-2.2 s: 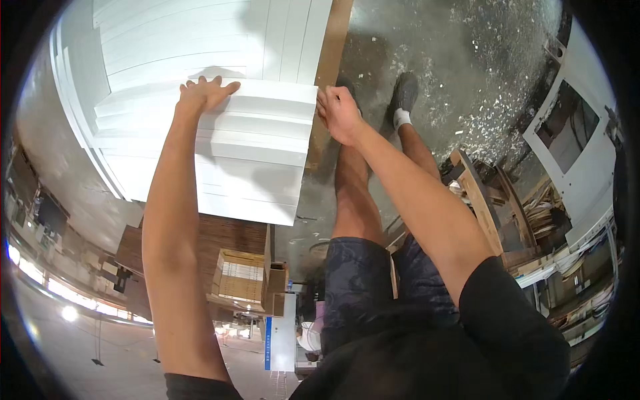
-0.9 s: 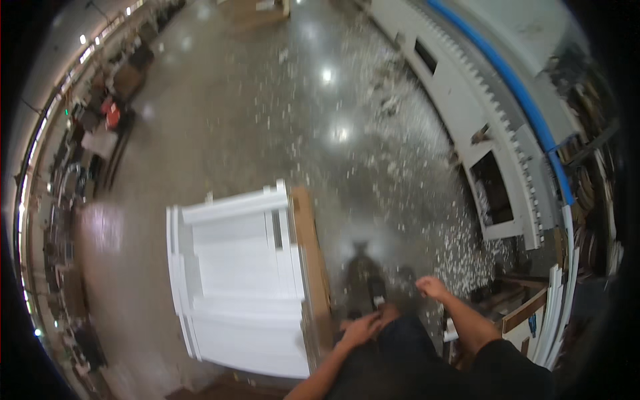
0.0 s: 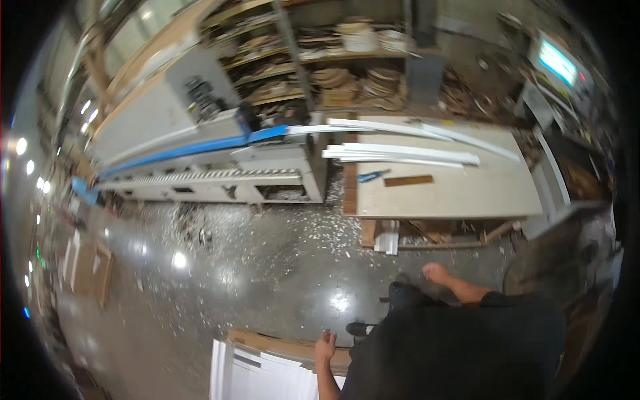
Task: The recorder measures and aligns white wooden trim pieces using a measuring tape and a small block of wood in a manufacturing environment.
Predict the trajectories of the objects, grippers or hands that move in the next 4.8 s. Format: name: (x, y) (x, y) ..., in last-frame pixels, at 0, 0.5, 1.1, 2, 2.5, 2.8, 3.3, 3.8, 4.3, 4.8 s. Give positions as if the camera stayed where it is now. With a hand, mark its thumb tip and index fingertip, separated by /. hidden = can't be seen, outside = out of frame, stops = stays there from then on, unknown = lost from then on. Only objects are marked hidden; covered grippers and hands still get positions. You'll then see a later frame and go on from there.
bundle of white trim strips: (400, 155) (400, 155) (400, 155) (400, 155) (400, 155) (400, 155) (400, 155) (417, 168) (411, 169) (408, 176)
single white trim strip: (430, 131) (430, 131) (430, 131) (443, 140) (424, 145) (419, 153) (429, 156) hidden hidden hidden
left hand: (335, 333)/(328, 329) (377, 264)/(372, 259) (399, 186)/(396, 183) (414, 146)/(408, 137) (385, 146)/(383, 134) (376, 145)/(376, 133) (390, 147)/(388, 135) (376, 166)/(376, 153) (385, 155)/(372, 161) (367, 174)/(364, 179)
right hand: (425, 274)/(423, 274) (453, 219)/(455, 215) (450, 195)/(454, 195) (451, 206)/(458, 206) (451, 206)/(458, 206) (450, 205)/(456, 206) (447, 199)/(452, 202) (446, 193)/(453, 196) (404, 162)/(398, 174) (408, 164)/(398, 167)

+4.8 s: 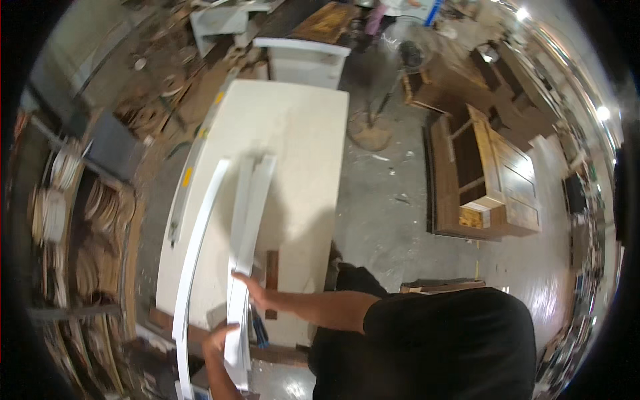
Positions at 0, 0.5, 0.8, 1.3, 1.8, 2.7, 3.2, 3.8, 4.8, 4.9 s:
bundle of white trim strips: (241, 268) (235, 259) (159, 301) (246, 306) (289, 305) (301, 306) (305, 294) (296, 281) stops
left hand: (238, 326)/(237, 322) (272, 332)/(258, 316) (252, 322)/(221, 314) (237, 364)/(212, 328) (290, 358)/(268, 336) (300, 340)/(303, 341) (305, 336)/(270, 326) (306, 323)/(267, 319) (276, 382)/(270, 385) (276, 374)/(269, 377)
right hand: (231, 273)/(226, 277) (237, 277)/(234, 272) (191, 337)/(167, 275) (271, 308)/(227, 290) (313, 297)/(276, 290) (320, 299)/(286, 295) (310, 297)/(282, 294) (311, 288)/(277, 289) (297, 190)/(293, 176) (299, 186)/(295, 173)

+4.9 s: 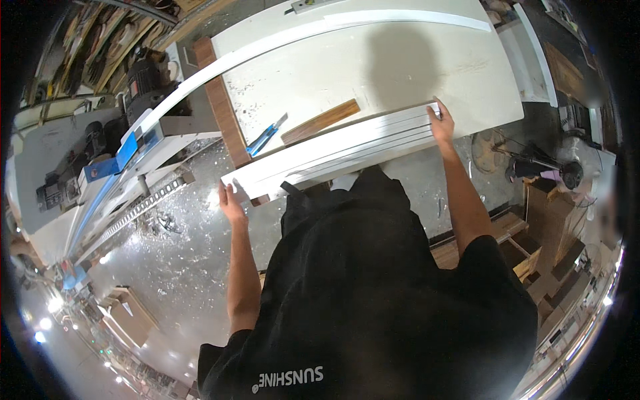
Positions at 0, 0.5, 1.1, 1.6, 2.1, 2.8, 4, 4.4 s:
bundle of white trim strips: (335, 150) (334, 152) (339, 143) (321, 154) (322, 154) (324, 154) (304, 160) (299, 160)
brown wooden block: (320, 121) (328, 117) (281, 95) (207, 193) (231, 191) (231, 189) (237, 186) (230, 183)
left hand: (229, 184)/(221, 180) (308, 130)/(296, 120) (267, 119)/(264, 110) (215, 208)/(210, 196) (232, 197)/(232, 186) (232, 195)/(232, 183) (231, 186)/(240, 180) (225, 186)/(240, 184)
right hand: (426, 106)/(435, 96) (353, 175)/(350, 128) (341, 155)/(335, 120) (342, 167)/(333, 127) (338, 165)/(330, 125) (340, 164)/(330, 124) (260, 194)/(248, 162) (258, 191)/(247, 162)

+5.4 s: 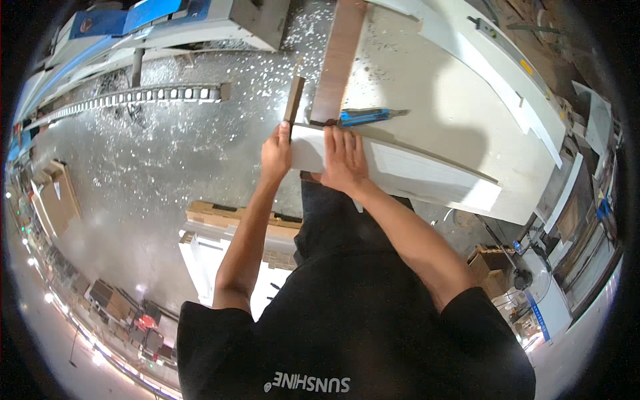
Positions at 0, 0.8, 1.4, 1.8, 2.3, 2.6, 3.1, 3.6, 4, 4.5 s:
bundle of white trim strips: (395, 167) (396, 169) (376, 165) (369, 164) (372, 163) (372, 163) (375, 165) (378, 166) (399, 166) (411, 163)
brown wooden block: (290, 115) (404, 89) stops
blue utility knife: (368, 116) (383, 114) (270, 165) (288, 170) (289, 166) (291, 152) (292, 142) (298, 123) (278, 108) (402, 126)
left hand: (285, 121)/(287, 126) (366, 110)/(373, 95) (271, 168)/(276, 159) (291, 172)/(297, 161) (290, 168)/(297, 157) (292, 153)/(301, 144) (293, 142)/(301, 132) (300, 122)/(307, 114) (276, 110)/(278, 101) (389, 127)/(390, 107)
right hand: (316, 170)/(329, 125) (308, 170)/(320, 124) (321, 160)/(332, 121) (323, 162)/(334, 121) (323, 163)/(336, 122) (321, 162)/(334, 122) (323, 162)/(334, 122) (322, 160)/(332, 123) (314, 163)/(326, 126) (414, 186)/(434, 149)

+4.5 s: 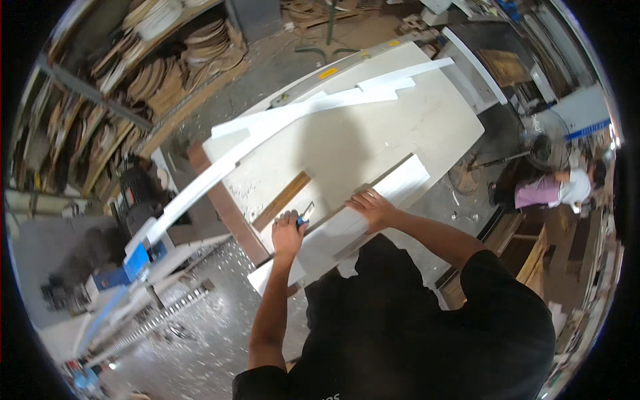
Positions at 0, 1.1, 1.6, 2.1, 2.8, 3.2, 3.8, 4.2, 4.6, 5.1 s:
bundle of white trim strips: (342, 226) (353, 224) (353, 224) (353, 224) (353, 224) (353, 224) (353, 224) (349, 226) (348, 256) (347, 349)
few loose white trim strips: (330, 101) (332, 108) (314, 114) (296, 128) (308, 162) (306, 160) (300, 157) (281, 167) stops
left hand: (306, 224)/(294, 212) (304, 120)/(299, 106) (294, 127)/(280, 112) (262, 155)/(245, 145) (283, 195)/(271, 179) (279, 196)/(266, 183) (264, 200)/(249, 184) (303, 263)/(301, 263) (376, 251)/(363, 241) (361, 344)/(347, 335)
right hand: (364, 233)/(345, 202) (356, 238)/(340, 214) (360, 236)/(345, 211) (358, 243)/(344, 210) (366, 236)/(348, 207) (365, 232)/(348, 202) (361, 233)/(346, 208) (364, 233)/(342, 210) (395, 242)/(363, 225) (383, 325)/(354, 318)

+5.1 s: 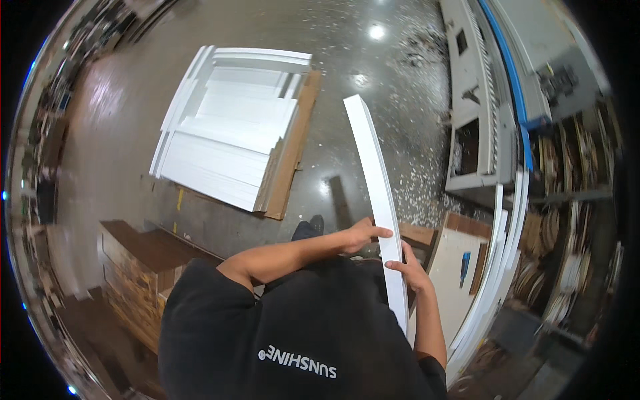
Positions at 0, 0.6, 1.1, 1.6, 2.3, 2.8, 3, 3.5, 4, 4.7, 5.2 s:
bundle of white trim strips: (385, 210) (314, 138) (283, 125) (264, 138) (242, 144) (231, 143) (228, 142) (226, 140) (234, 139) (234, 138) (242, 135)
left hand: (390, 233)/(394, 224) (319, 136)/(321, 134) (291, 124)/(294, 127) (258, 137)/(265, 142) (248, 134)/(243, 139) (233, 131)/(229, 136) (230, 131)/(226, 135) (228, 130)/(223, 138) (232, 121)/(228, 121) (239, 144)/(237, 149) (243, 133)/(248, 143)
right hand: (387, 266)/(395, 241) (400, 222)/(394, 200) (388, 148)/(380, 146) (344, 144)/(340, 144) (308, 159)/(307, 158) (297, 147)/(302, 157) (300, 139)/(295, 155) (287, 138)/(283, 149) (287, 132)/(281, 143) (273, 156)/(268, 139) (286, 145)/(281, 135)

